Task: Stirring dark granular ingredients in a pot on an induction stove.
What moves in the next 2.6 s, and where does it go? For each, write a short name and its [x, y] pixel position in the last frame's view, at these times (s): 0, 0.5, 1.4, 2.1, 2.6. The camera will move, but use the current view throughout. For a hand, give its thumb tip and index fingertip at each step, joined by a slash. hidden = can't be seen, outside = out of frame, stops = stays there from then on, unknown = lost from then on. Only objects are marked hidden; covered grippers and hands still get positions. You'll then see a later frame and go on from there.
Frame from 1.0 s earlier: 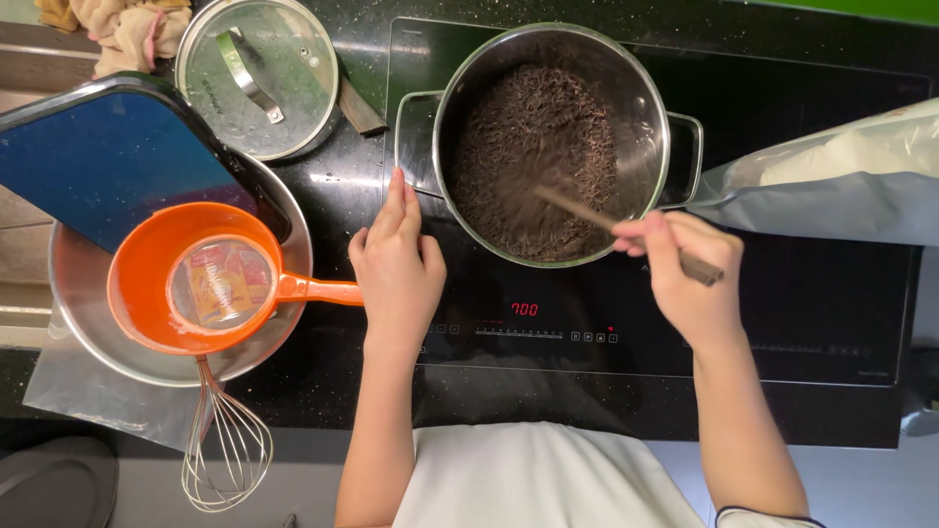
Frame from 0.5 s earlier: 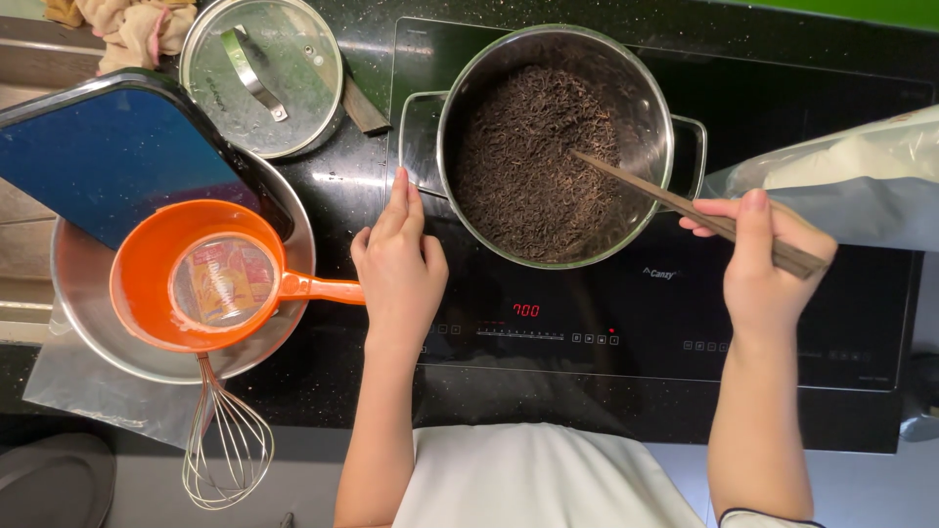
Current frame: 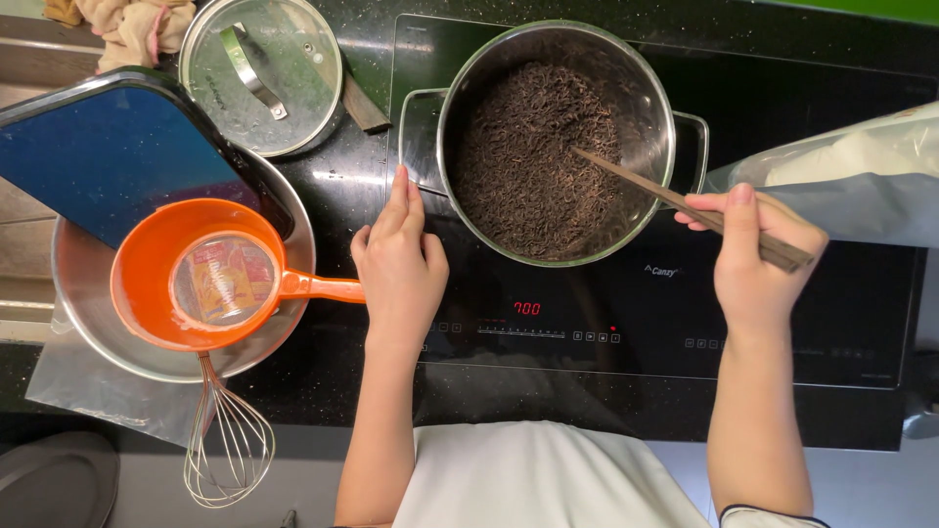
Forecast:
wooden chopsticks: [690, 207] [632, 139] [612, 255] [642, 139] [669, 221]
right hand: [743, 184]/[697, 200] [664, 121]/[631, 125] [627, 212]/[600, 241] [666, 125]/[638, 141] [692, 180]/[659, 200]

